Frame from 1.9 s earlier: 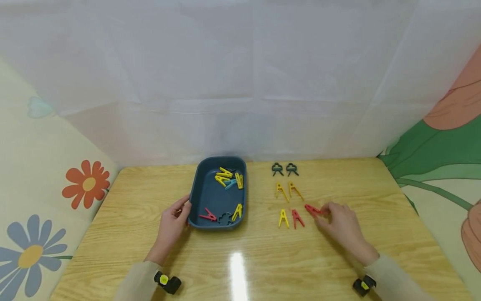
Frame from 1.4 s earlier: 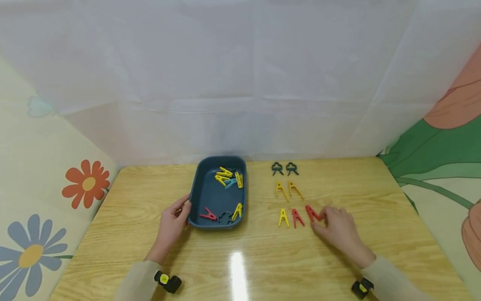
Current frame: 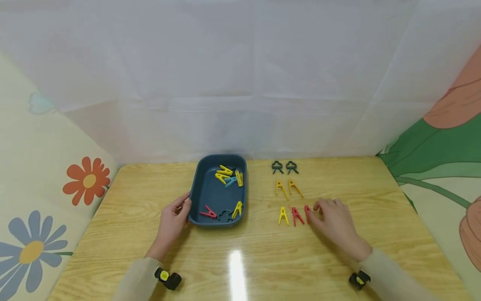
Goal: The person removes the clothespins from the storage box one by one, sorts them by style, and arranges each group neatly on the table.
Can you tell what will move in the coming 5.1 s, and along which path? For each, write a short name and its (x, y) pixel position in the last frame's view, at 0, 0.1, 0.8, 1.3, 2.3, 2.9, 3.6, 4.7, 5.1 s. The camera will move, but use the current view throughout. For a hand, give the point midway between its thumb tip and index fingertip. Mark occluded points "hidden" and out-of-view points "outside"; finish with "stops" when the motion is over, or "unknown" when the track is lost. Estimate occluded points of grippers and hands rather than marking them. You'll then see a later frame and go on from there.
yellow clothespin: (222, 177) (222, 177) (222, 177) (222, 177) (222, 177) (220, 176) (218, 181) (221, 172) (244, 166)
right hand: (295, 211) (293, 208) (256, 188) (229, 187) (211, 171) (212, 181) (206, 182) (213, 174) (233, 170)

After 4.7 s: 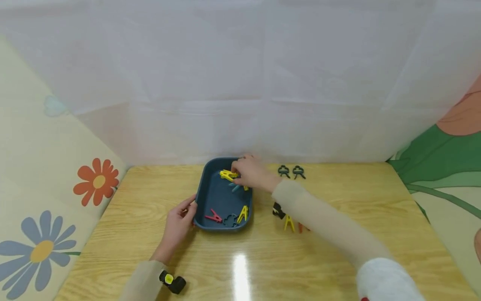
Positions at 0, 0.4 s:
yellow clothespin: (227, 176) (250, 170)
right hand: (218, 177) (239, 173)

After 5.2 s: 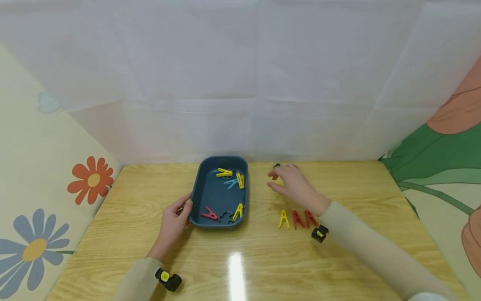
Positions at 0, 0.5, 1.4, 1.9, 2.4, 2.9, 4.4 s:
light blue clothespin: (232, 182) (232, 182) (232, 182) (227, 185) hidden hidden (241, 177)
right hand: (252, 180) (228, 176) (212, 184) (210, 186) (207, 186) (208, 190) (225, 174)

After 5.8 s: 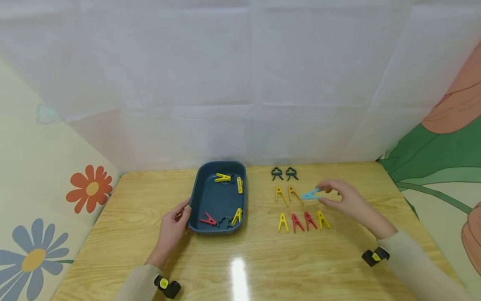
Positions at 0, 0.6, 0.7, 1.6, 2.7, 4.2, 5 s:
light blue clothespin: (311, 196) (333, 207) (333, 210) (334, 217) (335, 219) hidden hidden
right hand: (301, 192) (322, 209) (323, 211) (321, 224) (320, 225) (234, 172) (215, 178)

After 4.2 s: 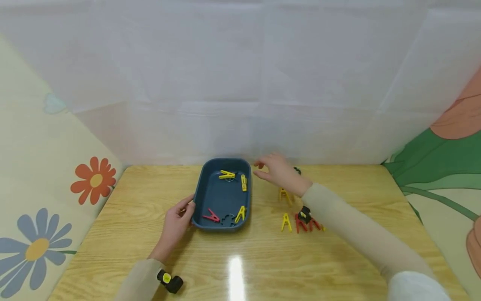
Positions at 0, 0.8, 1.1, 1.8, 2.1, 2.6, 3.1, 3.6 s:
right hand: (239, 169) (219, 175) (219, 176) (222, 180) (220, 179) (218, 177) (218, 175) (220, 171)

